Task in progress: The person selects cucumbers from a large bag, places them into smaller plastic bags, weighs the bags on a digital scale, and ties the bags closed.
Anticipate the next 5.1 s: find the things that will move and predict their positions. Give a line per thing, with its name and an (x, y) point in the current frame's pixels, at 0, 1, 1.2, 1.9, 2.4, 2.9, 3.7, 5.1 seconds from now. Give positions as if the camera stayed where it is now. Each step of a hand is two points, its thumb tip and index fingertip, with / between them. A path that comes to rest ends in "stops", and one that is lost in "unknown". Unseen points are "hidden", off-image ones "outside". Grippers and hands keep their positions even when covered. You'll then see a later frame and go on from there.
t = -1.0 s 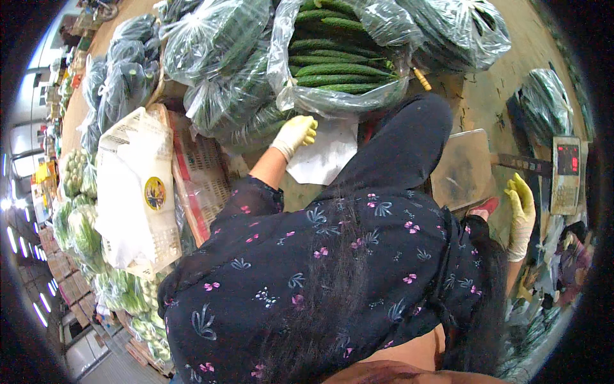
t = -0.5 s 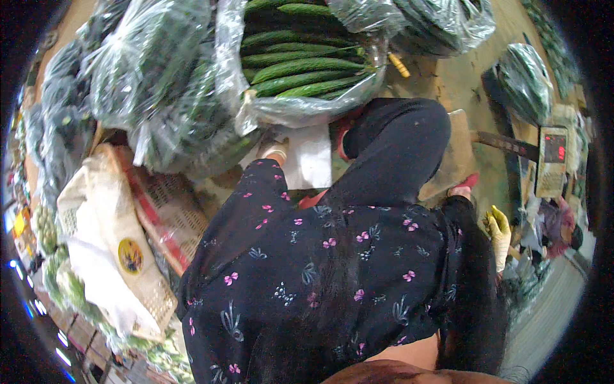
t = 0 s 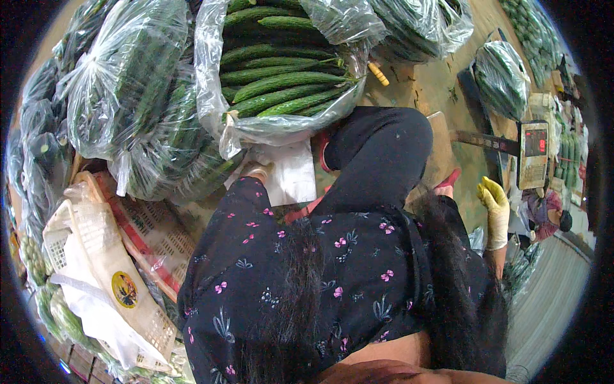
left hand: (269, 154)/(258, 154) (117, 188)/(108, 193) (83, 257)/(77, 274) (49, 302)/(49, 300) (80, 239)/(78, 240) (72, 221)/(72, 223) (48, 253)/(49, 250) unknown
right hand: (485, 190)/(485, 179) (461, 126)/(455, 110) (466, 134)/(461, 119) (475, 131)/(467, 119) (475, 134)/(466, 120) (477, 132)/(469, 118) (475, 117)/(466, 102) (462, 185)/(504, 78)

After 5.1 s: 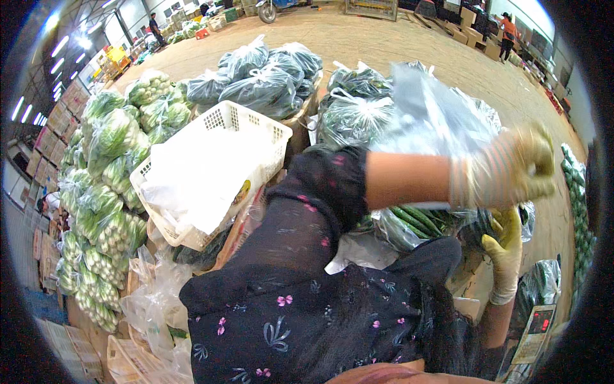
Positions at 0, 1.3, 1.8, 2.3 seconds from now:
clear plastic bag: (436, 125) (497, 327) (498, 353) (488, 316)
left hand: (545, 192)/(538, 177) (499, 329)/(512, 304) (465, 328)/(478, 321) (511, 294)/(510, 288)
right hand: (487, 233)/(505, 201) (513, 348)/(514, 338) (511, 362)/(517, 348) (498, 357)/(503, 354)

